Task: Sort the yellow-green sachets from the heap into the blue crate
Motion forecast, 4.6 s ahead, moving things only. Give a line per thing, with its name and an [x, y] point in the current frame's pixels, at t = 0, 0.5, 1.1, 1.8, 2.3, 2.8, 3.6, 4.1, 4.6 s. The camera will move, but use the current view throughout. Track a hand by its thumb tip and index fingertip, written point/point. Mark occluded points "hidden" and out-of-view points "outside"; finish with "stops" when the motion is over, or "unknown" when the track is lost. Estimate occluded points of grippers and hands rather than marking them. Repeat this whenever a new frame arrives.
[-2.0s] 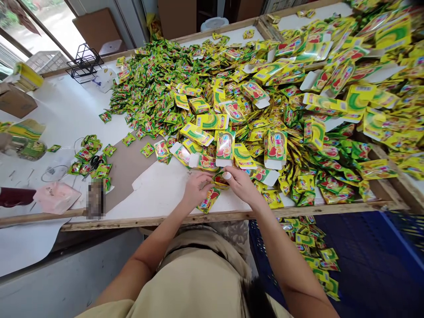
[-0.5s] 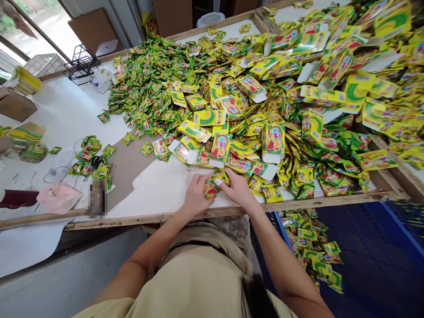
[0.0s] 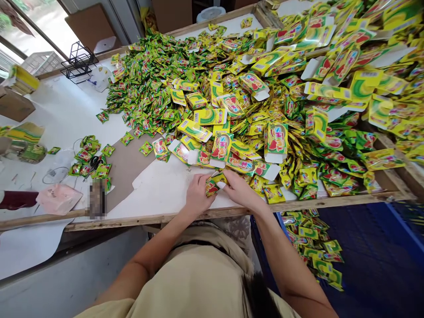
yellow-green printed carton: [211, 188] [211, 190] [208, 197] stops
bunch of yellow-green sachets: [219, 180] [216, 181] [210, 188] [208, 188] [209, 190] [208, 189] [209, 188] [211, 187] hidden
left hand: [214, 193]/[211, 177] [213, 196]/[210, 179] [220, 198]/[215, 192] [218, 199]/[214, 193] [220, 200]/[214, 194] [219, 199]/[217, 195] [219, 198]/[217, 192] stops
right hand: [219, 181]/[218, 182] [219, 183]/[219, 182] [225, 186]/[213, 185] [218, 190]/[211, 191] [223, 191]/[217, 191] [222, 191]/[215, 190] [219, 190]/[215, 188] [221, 191]/[216, 189] [218, 193]/[215, 192]

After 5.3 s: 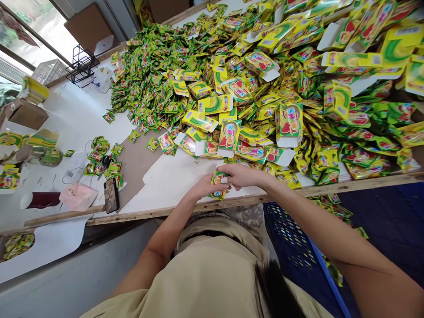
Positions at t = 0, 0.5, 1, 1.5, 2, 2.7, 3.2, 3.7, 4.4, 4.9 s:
yellow-green printed carton: [217, 186] [219, 177] [221, 187] [221, 184] [224, 186] [226, 188] [300, 197] hidden hidden hidden
bunch of yellow-green sachets: hidden hidden hidden hidden hidden hidden hidden hidden [206, 164] [217, 173]
yellow-green printed carton: [228, 137] [228, 137] [228, 137] [228, 137] [228, 137] [228, 137] [228, 137] [235, 129] [232, 136] [232, 136]
yellow carton with barcode: [200, 121] [200, 121] [200, 121] [200, 121] [200, 121] [200, 121] [200, 121] [214, 99] stops
left hand: [229, 187]/[229, 183] [229, 184]/[223, 176] [214, 168]/[224, 168] [221, 172]/[216, 169] [222, 176]/[218, 171] [221, 183]/[221, 179] [211, 171]/[210, 162] [219, 141]/[216, 138] [215, 167]/[206, 157] unknown
right hand: [228, 183]/[222, 182] [230, 172]/[232, 163] [228, 173]/[228, 172] [223, 171]/[223, 169] [224, 176]/[223, 172] [230, 180]/[228, 179] [281, 177]/[274, 167] [237, 164]/[227, 154] [235, 156]/[227, 150] [228, 175]/[226, 167]

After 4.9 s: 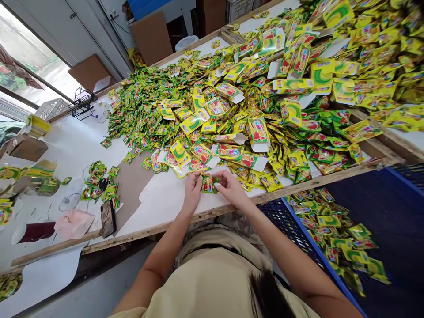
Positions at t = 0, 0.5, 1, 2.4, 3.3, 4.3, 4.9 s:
yellow-green printed carton: [180, 153] [180, 153] [180, 153] [185, 165] [213, 194] stops
bunch of yellow-green sachets: [208, 184] [209, 183] [211, 186] [228, 180] [220, 176] [208, 177] [212, 179]
right hand: [217, 185]/[215, 177] [215, 186]/[217, 180] [218, 190]/[214, 181] [228, 178]/[230, 173] [227, 176]/[219, 173] [211, 178]/[201, 171] [220, 180]/[212, 177]

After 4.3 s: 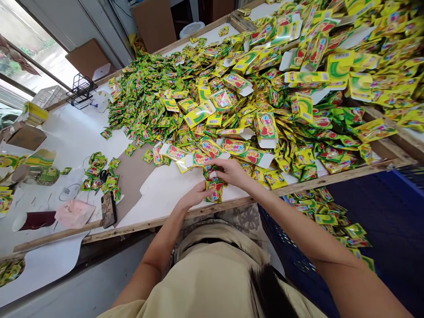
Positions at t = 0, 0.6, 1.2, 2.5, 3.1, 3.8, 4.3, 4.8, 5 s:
bunch of yellow-green sachets: [211, 172] [214, 174] [216, 181] [218, 180] hidden hidden hidden hidden hidden
left hand: [217, 191]/[219, 185] [215, 190]/[218, 184] [219, 190]/[219, 185] [221, 191]/[221, 185] [221, 190]/[221, 184] [220, 187]/[216, 182] [220, 190]/[214, 183] [214, 185]/[214, 178] [204, 174]/[215, 177]
right hand: [214, 173]/[204, 166] [222, 175]/[215, 172] [225, 175]/[215, 177] [225, 179]/[221, 182] [227, 178]/[219, 176] [225, 175]/[219, 173] [223, 181]/[213, 180] [218, 177]/[217, 170] [217, 176]/[215, 170]

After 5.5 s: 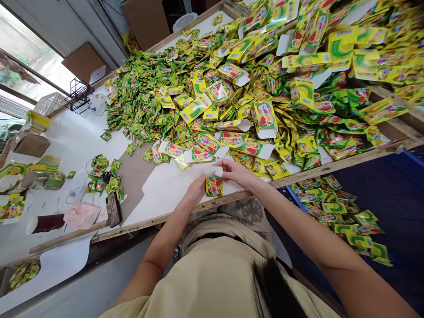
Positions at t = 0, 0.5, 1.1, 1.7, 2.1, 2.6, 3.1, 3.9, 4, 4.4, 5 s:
yellow-green printed carton: [214, 185] [211, 188] [211, 190] [211, 187] [210, 189] [317, 186] hidden hidden hidden hidden hidden
bunch of yellow-green sachets: hidden hidden hidden hidden hidden [223, 171] [221, 173] [220, 164] [214, 168] stops
left hand: [206, 172]/[215, 173] [208, 179]/[212, 174] [207, 180]/[206, 177] [207, 181]/[205, 178] [205, 184]/[206, 182] [197, 176]/[196, 170] [184, 143]/[183, 140] [197, 165]/[201, 159] [201, 172]/[208, 167] [208, 175]/[209, 170] [215, 171]/[208, 166]
right hand: [214, 173]/[214, 168] [207, 175]/[210, 173] [213, 179]/[210, 176] [210, 176]/[211, 176] [213, 182]/[208, 179] [274, 169]/[262, 156] [230, 174]/[223, 163] [218, 168]/[224, 163] [217, 170]/[222, 164] [218, 170]/[223, 167] [223, 169]/[221, 165]

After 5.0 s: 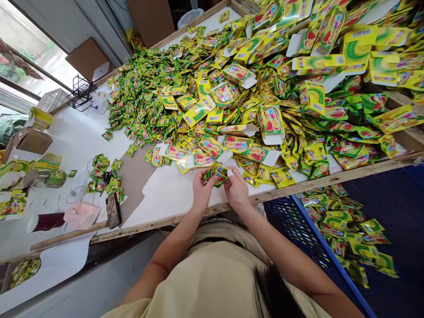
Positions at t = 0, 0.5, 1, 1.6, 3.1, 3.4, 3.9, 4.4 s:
yellow-green printed carton: [202, 160] [202, 160] [202, 160] [214, 192] [219, 192] stops
bunch of yellow-green sachets: [217, 175] [217, 185] [229, 178] [226, 175] [220, 175] stops
left hand: [217, 177]/[211, 171] [222, 188]/[214, 185] [197, 163]/[192, 163] [209, 182]/[201, 166] [220, 187]/[220, 177] [219, 186]/[216, 171] stops
right hand: [226, 175]/[224, 170] [222, 189]/[219, 183] [226, 178]/[228, 174] [221, 176]/[224, 171] [225, 172]/[220, 170] [229, 170]/[219, 167] [233, 170]/[223, 171] [230, 173]/[220, 177]

